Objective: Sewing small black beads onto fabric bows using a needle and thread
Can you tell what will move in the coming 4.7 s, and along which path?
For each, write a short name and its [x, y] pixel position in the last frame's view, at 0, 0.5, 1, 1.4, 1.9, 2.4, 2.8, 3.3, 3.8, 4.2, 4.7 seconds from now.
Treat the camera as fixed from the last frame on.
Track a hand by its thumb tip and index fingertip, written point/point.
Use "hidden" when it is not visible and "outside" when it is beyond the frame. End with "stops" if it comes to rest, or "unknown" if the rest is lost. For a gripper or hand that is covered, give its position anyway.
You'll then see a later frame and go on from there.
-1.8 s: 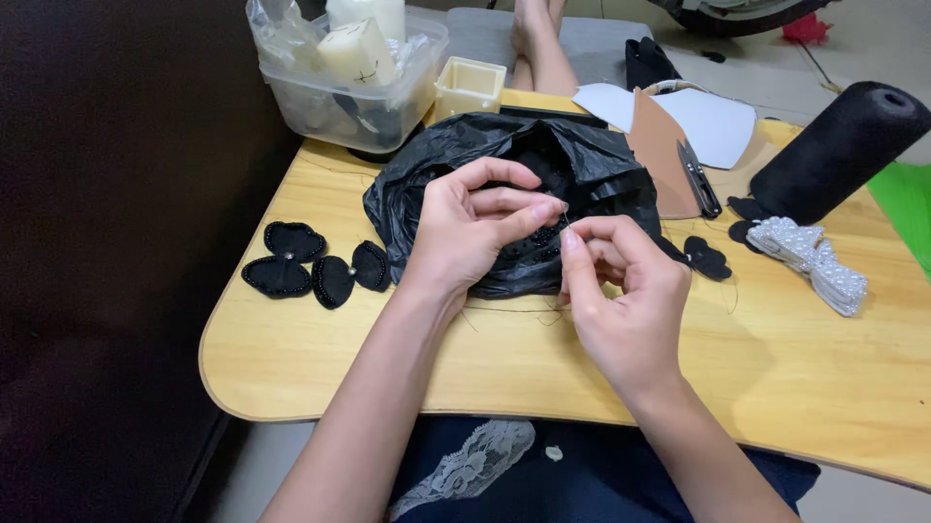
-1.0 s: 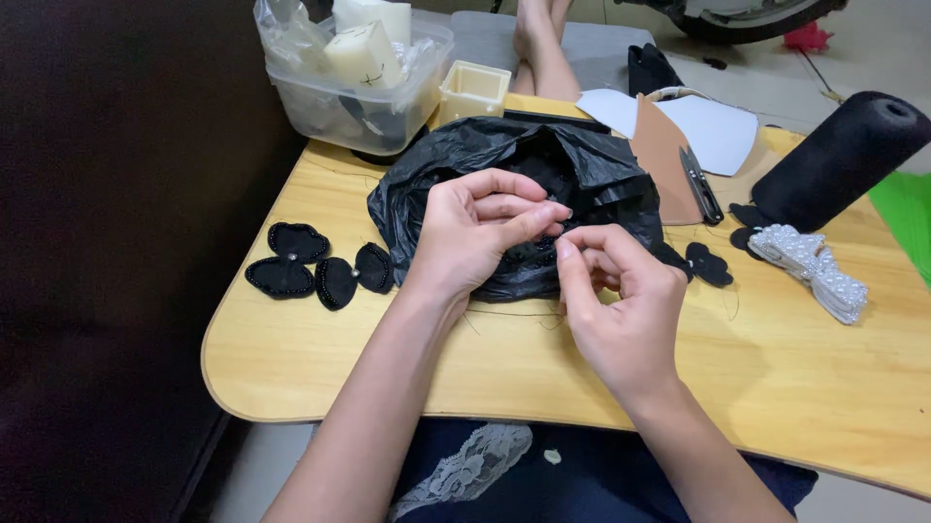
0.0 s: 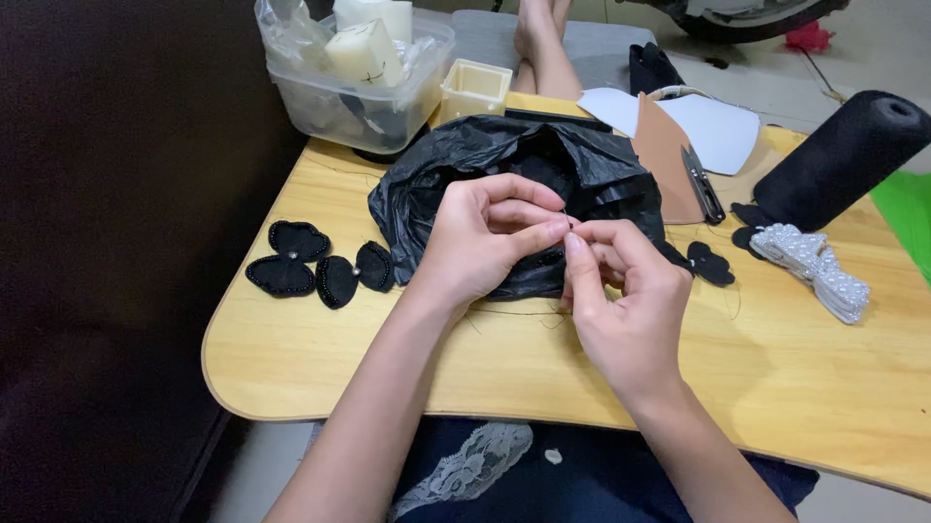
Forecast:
sewing needle with thread: [570, 227] [580, 209] [576, 213] [575, 214] [573, 213] [571, 216] [568, 221] [562, 225] [573, 225] [579, 227] [579, 217]
left hand: [564, 234]/[562, 203] [454, 212]/[458, 209] [507, 244]/[499, 239] [521, 243]/[510, 230] [521, 245]/[511, 229] [551, 200]/[541, 185] [559, 209]/[542, 188] [555, 205]/[541, 188] [574, 223]/[555, 181] [574, 229]/[563, 189] [574, 223]/[563, 198]
right hand: [576, 236]/[561, 240] [586, 229]/[571, 224] [580, 232]/[566, 228] [579, 234]/[565, 230] [577, 233]/[563, 229] [577, 235]/[563, 234] [578, 234]/[562, 233] [577, 237]/[559, 231] [578, 236]/[562, 234] [583, 234]/[579, 214] [561, 248]/[562, 216]

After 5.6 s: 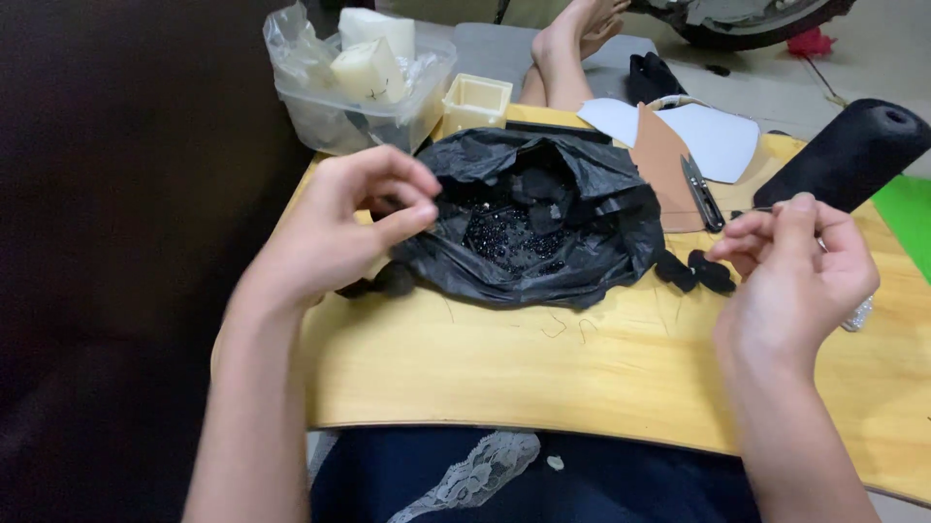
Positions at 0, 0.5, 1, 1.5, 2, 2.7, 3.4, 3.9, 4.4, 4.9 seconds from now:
black beaded fabric bow: [378, 280] [457, 240] [461, 240] [464, 240] [467, 239] [469, 234] [463, 197] [531, 205] [536, 209] [545, 208]
sewing needle with thread: [759, 209] [758, 216] hidden hidden hidden [529, 217] [572, 217] hidden hidden hidden
left hand: [434, 215]/[436, 196] [465, 184]/[465, 166] [582, 241]/[613, 237] [591, 238]/[605, 235] [510, 232]/[509, 240] [508, 221]/[515, 203] [484, 183]/[500, 216] [523, 217]/[537, 228] [531, 223]/[542, 234] [555, 227]/[559, 238]
right hand: [803, 197]/[780, 213] [790, 209]/[781, 219] [598, 239]/[585, 246] [610, 215]/[611, 250] [506, 204]/[503, 217] [547, 212]/[548, 230] [566, 221]/[579, 223] [548, 252]/[564, 216] [565, 239]/[575, 250] [578, 237]/[579, 243]

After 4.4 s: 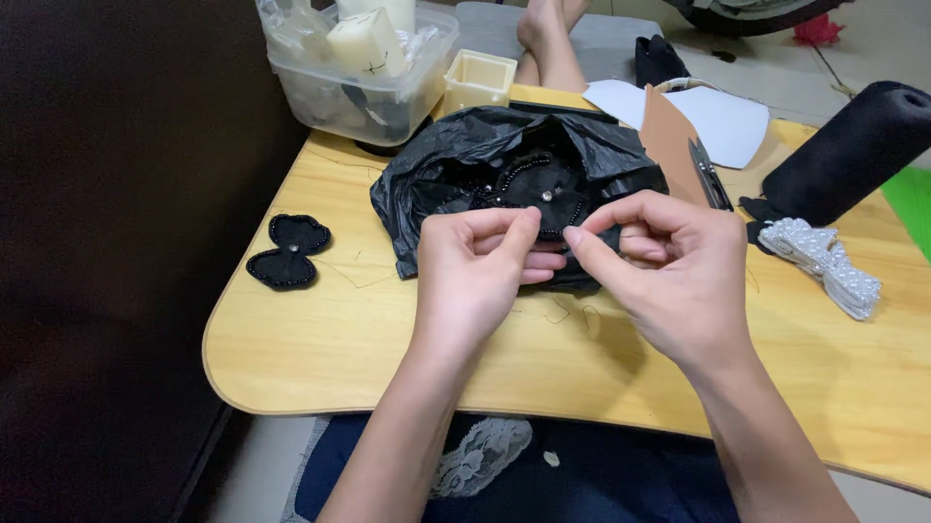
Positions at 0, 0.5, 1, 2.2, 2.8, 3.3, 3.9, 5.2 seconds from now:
black beaded fabric bow: [547, 196] [556, 195] [569, 195] [562, 202] [559, 202] [442, 178] [330, 164] [327, 155]
left hand: [538, 211]/[549, 223] [564, 216]/[566, 227] [580, 244]/[565, 226] [584, 251]/[566, 277] [581, 248]/[555, 278] [466, 216]/[452, 237] [362, 196]/[367, 209] [363, 189]/[368, 204]
right hand: [574, 229]/[585, 239] [587, 226]/[589, 233] [598, 205]/[607, 196] [593, 240]/[607, 225] [598, 234]/[606, 222] [607, 218]/[616, 238] [690, 175]/[694, 186] [660, 175]/[674, 208]

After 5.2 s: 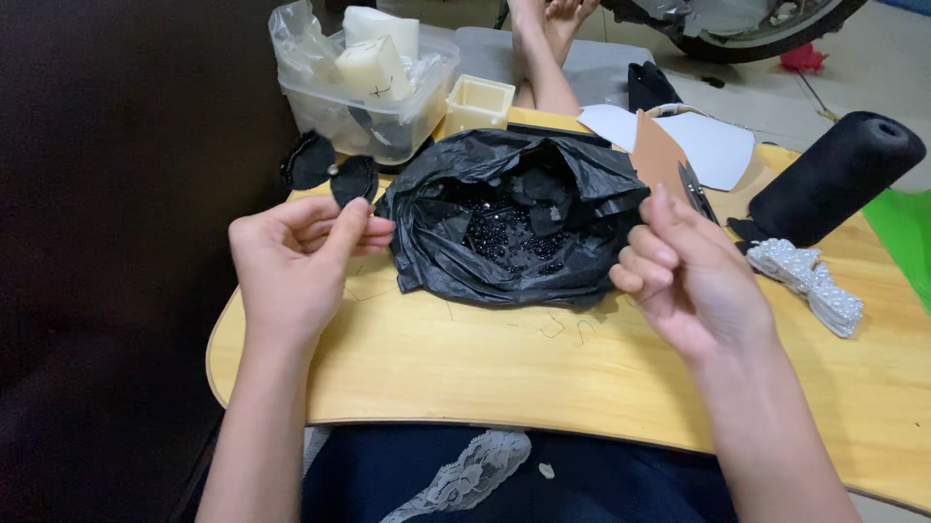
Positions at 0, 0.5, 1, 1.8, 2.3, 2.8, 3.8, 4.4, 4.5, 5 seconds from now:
black beaded fabric bow: [333, 170] [470, 178] [493, 187] [495, 188] [496, 188] [498, 186] [504, 184] [523, 197] [522, 199] [552, 213]
sewing needle with thread: hidden [528, 210] [539, 227] [540, 230] [541, 231] [539, 230] [532, 219] hidden hidden hidden
left hand: [367, 203]/[371, 217] [504, 212]/[520, 230] [526, 220]/[538, 237] [527, 221]/[529, 252] [527, 221]/[535, 249] [527, 221]/[532, 248] [524, 222]/[520, 249] [537, 238]/[536, 237] [538, 235]/[548, 243] [571, 258]/[581, 248]
right hand: [649, 193]/[662, 225] [534, 230]/[522, 247] [544, 243]/[537, 266] [544, 243]/[536, 265] [545, 244]/[537, 268] [541, 243]/[534, 263] [537, 229]/[524, 250] [554, 201]/[554, 235] [594, 182]/[578, 229] [584, 221]/[578, 222]

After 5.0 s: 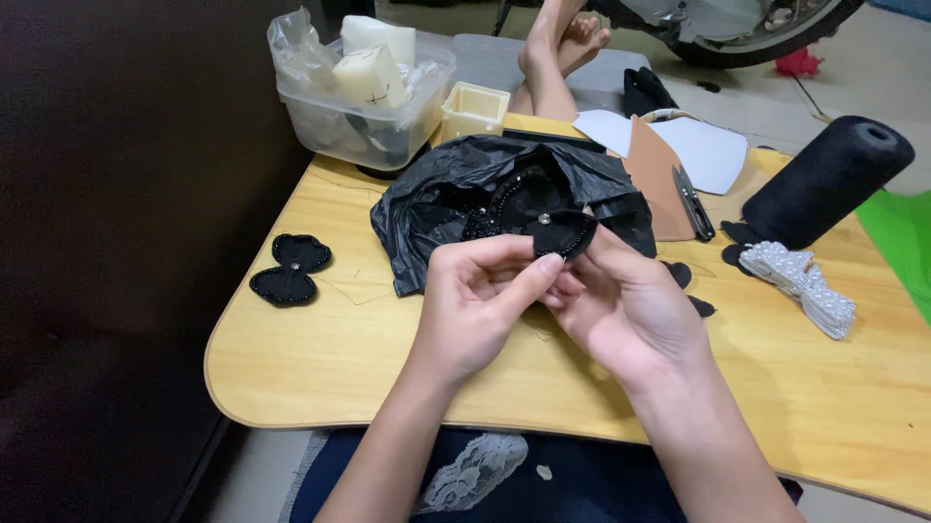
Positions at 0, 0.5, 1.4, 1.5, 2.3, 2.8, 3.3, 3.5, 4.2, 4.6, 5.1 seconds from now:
black beaded fabric bow: [544, 219] [438, 186] [416, 185] [414, 185] [490, 204] [498, 206] [510, 246] [519, 249] [509, 257] [496, 257] [496, 261]
sewing needle with thread: hidden hidden [764, 195] [765, 192] [628, 227] [527, 253] [559, 244] [566, 247] [588, 224] [569, 227] [550, 243]
left hand: [562, 263]/[573, 253] [458, 215]/[478, 220] [428, 212]/[443, 209] [427, 211]/[442, 210] [515, 244]/[528, 250] [521, 245]/[517, 272] [522, 257]/[509, 199] [538, 257]/[545, 253] [541, 258]/[543, 274] [527, 243]/[526, 263] [527, 248]/[520, 269]
right hand: [576, 227]/[570, 228] [692, 196]/[706, 193] [756, 196]/[763, 202] [760, 191]/[759, 200] [539, 267]/[533, 224] [529, 263]/[527, 269] [574, 239]/[563, 260] [584, 239]/[572, 264] [589, 224]/[584, 244] [572, 222]/[571, 219] [561, 236]/[560, 236]

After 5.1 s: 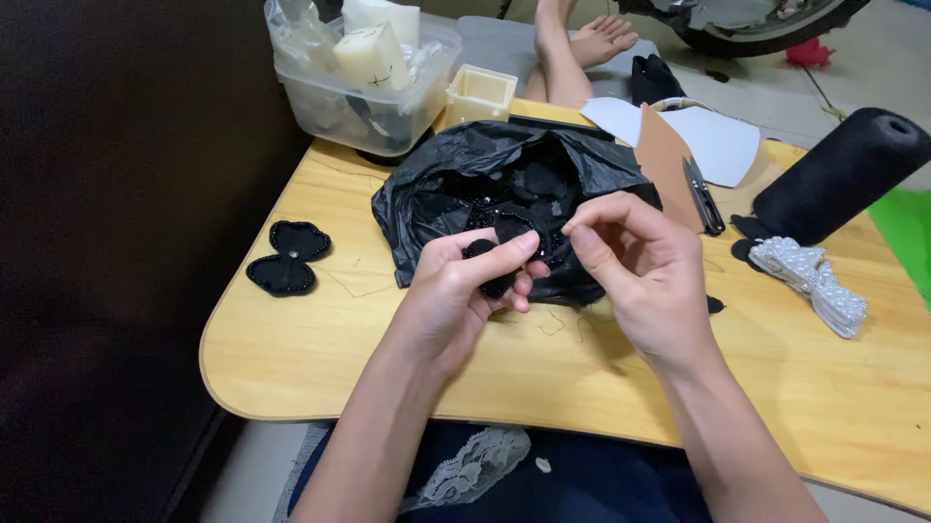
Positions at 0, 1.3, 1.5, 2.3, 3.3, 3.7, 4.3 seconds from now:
sewing needle with thread: [560, 232] [545, 247] stops
right hand: [572, 225]/[571, 225] [554, 238]/[553, 239] stops

